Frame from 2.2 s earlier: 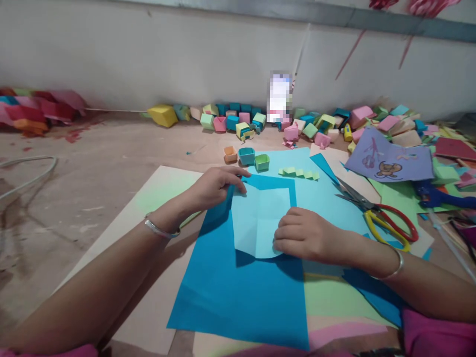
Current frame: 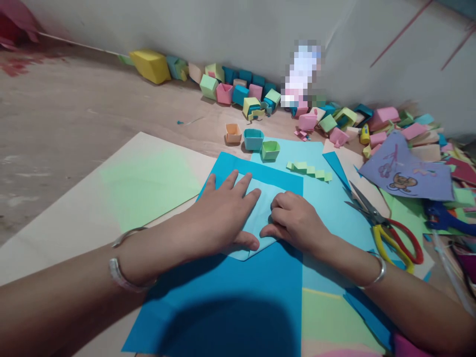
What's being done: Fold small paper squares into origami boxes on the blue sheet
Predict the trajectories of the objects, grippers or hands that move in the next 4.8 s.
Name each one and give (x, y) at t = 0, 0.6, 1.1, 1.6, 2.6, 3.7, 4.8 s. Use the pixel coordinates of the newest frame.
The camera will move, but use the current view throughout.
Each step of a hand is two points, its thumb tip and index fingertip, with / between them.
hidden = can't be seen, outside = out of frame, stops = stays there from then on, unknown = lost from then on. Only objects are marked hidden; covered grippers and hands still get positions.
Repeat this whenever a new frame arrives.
small light blue paper square: (260, 216) (260, 217) (260, 216) (256, 215) (254, 214) (256, 206) (259, 206)
left hand: (255, 242)/(258, 195) (255, 248)/(260, 195) (252, 248)/(259, 193) (269, 262)/(257, 263) (259, 277)/(258, 266) (241, 224)/(233, 221) (252, 232)/(254, 216)
right hand: (258, 236)/(276, 226) (256, 234)/(274, 225) (258, 232)/(276, 223) (256, 230)/(273, 219) (256, 232)/(273, 220) (299, 230)/(276, 219) (270, 220)/(281, 226)

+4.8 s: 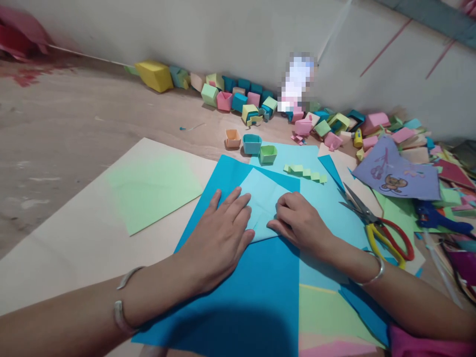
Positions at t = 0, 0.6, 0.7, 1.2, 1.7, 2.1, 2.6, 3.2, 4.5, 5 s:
left hand: (252, 231)/(253, 217) (253, 231)/(252, 217) (253, 230)/(252, 218) (258, 234)/(250, 217) (261, 238)/(256, 234) (257, 245)/(260, 238) (257, 247)/(261, 238) (257, 245)/(261, 238) (257, 246)/(262, 240) (250, 243)/(264, 237)
right hand: (269, 220)/(279, 226) (269, 218)/(279, 225) (269, 219)/(279, 225) (269, 219)/(279, 225) (268, 219)/(279, 224) (267, 219)/(277, 223) (268, 220)/(276, 216) (283, 229)/(277, 232) (299, 236)/(295, 237) (293, 238)/(277, 234)

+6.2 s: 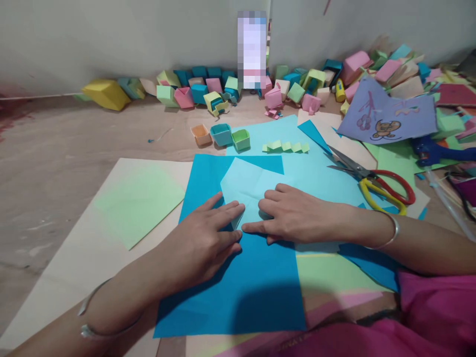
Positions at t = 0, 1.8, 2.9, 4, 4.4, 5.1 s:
large dark blue paper sheet: (234, 234) (226, 238) (219, 236) stops
left hand: (239, 243)/(242, 240) (221, 208)/(232, 203) (240, 224)/(247, 203) (246, 223)/(247, 204) (246, 224)/(246, 204) unknown
right hand: (267, 242)/(247, 230) (276, 214)/(273, 217) (263, 209)/(277, 210) (263, 210)/(276, 210) (263, 207)/(273, 211) (273, 238)/(263, 229)

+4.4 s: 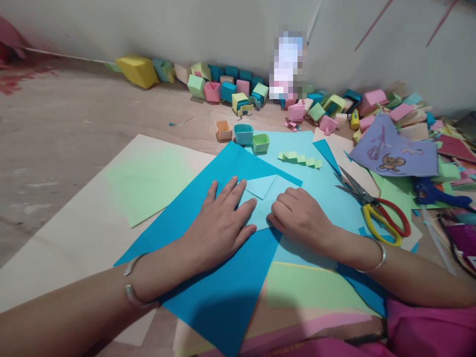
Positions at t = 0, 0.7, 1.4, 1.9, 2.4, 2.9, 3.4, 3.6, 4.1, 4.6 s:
right hand: (272, 211)/(280, 217) (279, 242)/(268, 232) (311, 240)/(282, 223) (301, 240)/(279, 221) (273, 249)/(267, 245) (263, 243)/(250, 236) (271, 239)/(256, 234) (280, 235)/(266, 230) (326, 220)/(319, 226) (311, 216)/(293, 213)

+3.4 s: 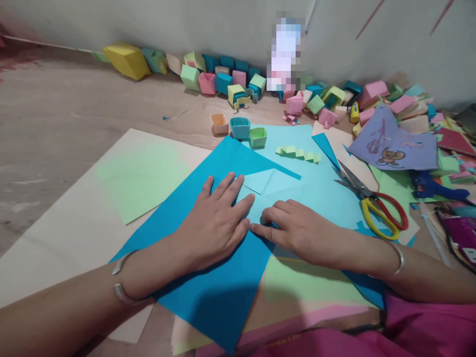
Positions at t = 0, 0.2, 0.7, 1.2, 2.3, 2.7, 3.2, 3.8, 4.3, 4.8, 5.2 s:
left hand: (246, 219)/(254, 199) (249, 220)/(254, 200) (244, 220)/(253, 202) (247, 218)/(243, 219) (253, 219)/(243, 224) (250, 218)/(242, 223) (251, 217)/(251, 218) (251, 214)/(262, 206) stops
right hand: (268, 235)/(254, 230) (277, 231)/(264, 225) (325, 215)/(317, 221) (310, 211)/(291, 208) (272, 205)/(278, 208) (271, 203)/(278, 207) (270, 203)/(278, 206) (270, 203)/(277, 205) (270, 203)/(277, 205) (269, 203)/(273, 209) (270, 224)/(273, 225)

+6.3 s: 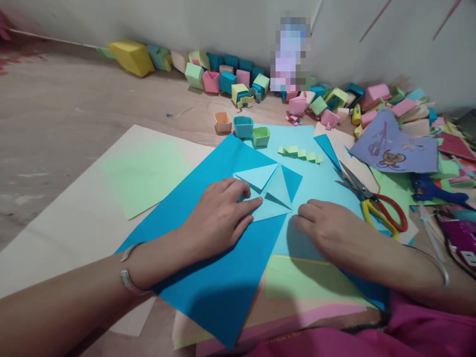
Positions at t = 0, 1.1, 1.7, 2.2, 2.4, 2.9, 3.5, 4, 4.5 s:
left hand: (252, 215)/(263, 202) (248, 213)/(262, 202) (244, 213)/(262, 203) (247, 211)/(263, 203) (248, 211)/(263, 203) (247, 211)/(262, 203) (253, 220)/(252, 206) (251, 217)/(247, 214) (247, 213)/(243, 214)
right hand: (304, 226)/(300, 231) (262, 230)/(261, 232) (260, 234)/(247, 226) (267, 236)/(262, 232) (267, 234)/(267, 236) (281, 230)/(277, 238) (284, 221)/(270, 213) (283, 213)/(277, 213) (278, 212)/(279, 221)

